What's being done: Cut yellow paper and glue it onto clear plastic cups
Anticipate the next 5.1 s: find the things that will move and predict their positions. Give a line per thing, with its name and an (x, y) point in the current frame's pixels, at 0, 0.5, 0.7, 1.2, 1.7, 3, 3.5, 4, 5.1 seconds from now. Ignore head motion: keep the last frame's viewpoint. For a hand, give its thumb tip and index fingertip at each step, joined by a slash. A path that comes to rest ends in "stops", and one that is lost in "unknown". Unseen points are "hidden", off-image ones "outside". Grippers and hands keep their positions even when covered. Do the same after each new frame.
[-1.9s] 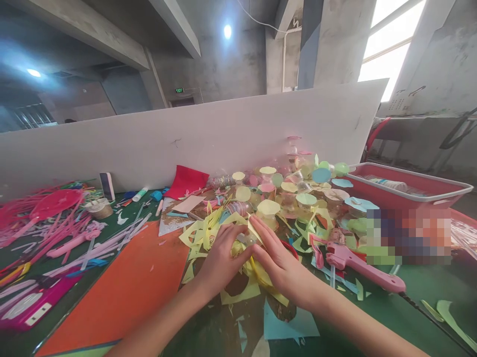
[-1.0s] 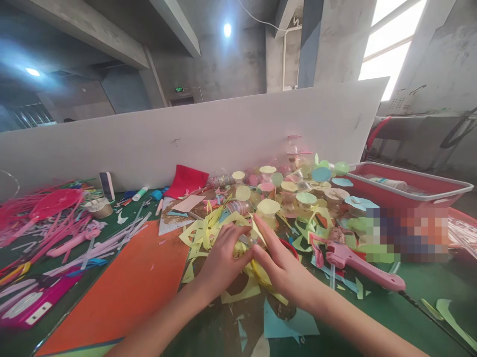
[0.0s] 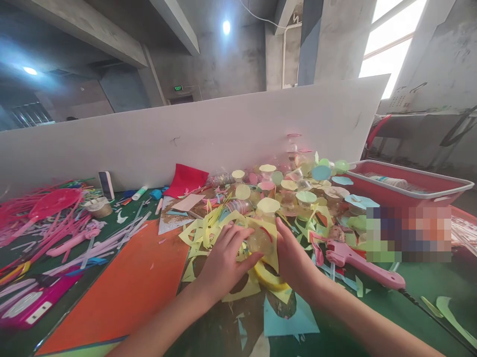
clear plastic cup with yellow paper top: (259, 243) (261, 247) (261, 249) (261, 249) (261, 251) (234, 226) (225, 223) (220, 217) (221, 220)
scissors with yellow and red handles: (267, 274) (267, 274) (267, 274) (267, 274) (267, 274) (259, 245) (266, 239) (264, 229) (260, 237)
left hand: (261, 253)/(256, 235) (263, 257)/(262, 237) (263, 259)/(262, 238) (264, 260)/(262, 238) (265, 263)/(260, 241) (236, 235)/(236, 219) (229, 231)/(224, 213) (224, 221)/(219, 204) (227, 221)/(220, 212)
right hand: (266, 239)/(249, 225) (279, 216)/(250, 219) (278, 216)/(246, 225) (273, 218)/(246, 223) (272, 218)/(245, 227) (285, 260)/(274, 265) (257, 240)/(266, 245) (258, 244)/(265, 248) (254, 251)/(262, 257)

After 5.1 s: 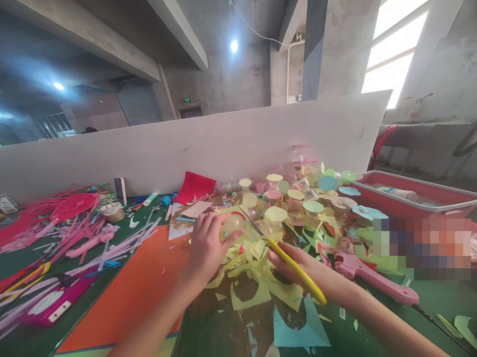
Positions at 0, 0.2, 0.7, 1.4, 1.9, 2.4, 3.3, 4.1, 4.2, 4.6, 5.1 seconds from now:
clear plastic cup with yellow paper top: (233, 227) (233, 228) (237, 230) (239, 231) (240, 231) (241, 229) (240, 225) (242, 230) stops
left hand: (238, 228)/(232, 219) (239, 229)/(232, 219) (243, 234)/(237, 221) (243, 237)/(241, 220) (240, 236)/(243, 220) (238, 235)/(243, 219) (235, 234)/(244, 218) (237, 239)/(249, 228) stops
right hand: (265, 257)/(272, 265) (264, 256)/(274, 267) (267, 252)/(278, 267) (268, 258)/(283, 267) (267, 258)/(279, 264) (268, 256)/(283, 265) (268, 255)/(288, 266) (267, 256)/(283, 266) (268, 256)/(284, 266) (269, 257)/(281, 265) (270, 257)/(290, 266)

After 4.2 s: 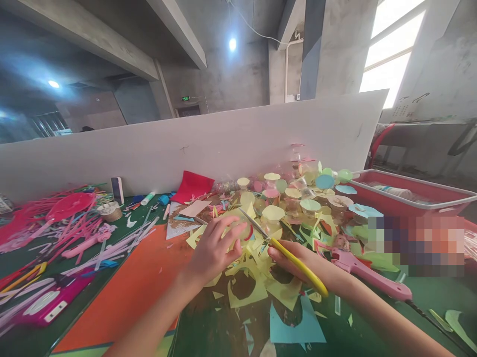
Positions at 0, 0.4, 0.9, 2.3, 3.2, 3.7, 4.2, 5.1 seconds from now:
right hand: (264, 254)/(280, 264) (266, 255)/(278, 263) (266, 255)/(286, 263) (268, 252)/(281, 264) (269, 256)/(282, 263) (268, 250)/(284, 262) (270, 247)/(291, 264) (269, 249)/(293, 262)

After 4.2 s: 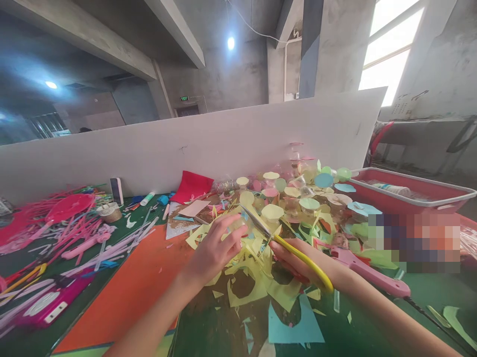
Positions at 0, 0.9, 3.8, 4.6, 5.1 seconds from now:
clear plastic cup with yellow paper top: (236, 227) (238, 228) (242, 210) (242, 214) (241, 215)
left hand: (235, 238)/(248, 230) (242, 239)/(249, 229) (233, 221)/(247, 213) (228, 225)/(247, 224) (227, 223)/(246, 224)
right hand: (269, 246)/(290, 263) (268, 248)/(291, 261) (268, 235)/(273, 250) (266, 239)/(276, 255) (268, 237)/(277, 256)

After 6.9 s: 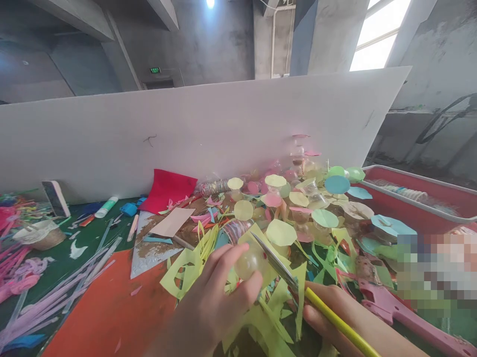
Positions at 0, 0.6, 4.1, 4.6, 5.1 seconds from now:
clear plastic cup with yellow paper top: (248, 262) (250, 265) (246, 269) (245, 271) (246, 266)
left hand: (228, 282)/(258, 279) (243, 285)/(260, 287) (240, 288)/(257, 290) (241, 303)/(255, 308) (239, 292)/(255, 300)
right hand: (298, 310)/(305, 327) (299, 323)/(307, 324) unknown

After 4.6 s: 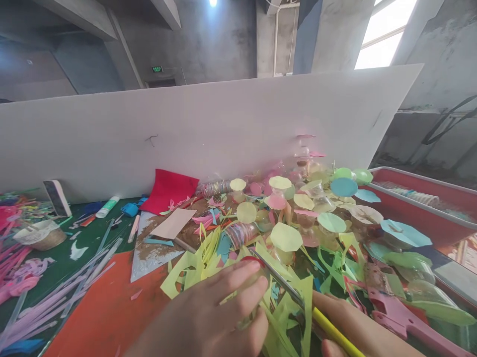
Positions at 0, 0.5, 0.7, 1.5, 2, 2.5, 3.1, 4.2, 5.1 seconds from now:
clear plastic cup with yellow paper top: (250, 280) (251, 274) (251, 272) (252, 277) (244, 286) (249, 295) (245, 288) (236, 297) (242, 298)
scissors with yellow and red handles: hidden (313, 307) (313, 305) (295, 302) (290, 301) (288, 303) (291, 299) (287, 301) (293, 297)
left hand: (246, 315)/(261, 321) (243, 303)/(261, 311) (244, 301)/(260, 304) (240, 292)/(256, 283) (246, 297)/(255, 285) (259, 313)/(277, 296) (253, 294)/(265, 272) (234, 266)/(241, 240) (240, 307)/(250, 288)

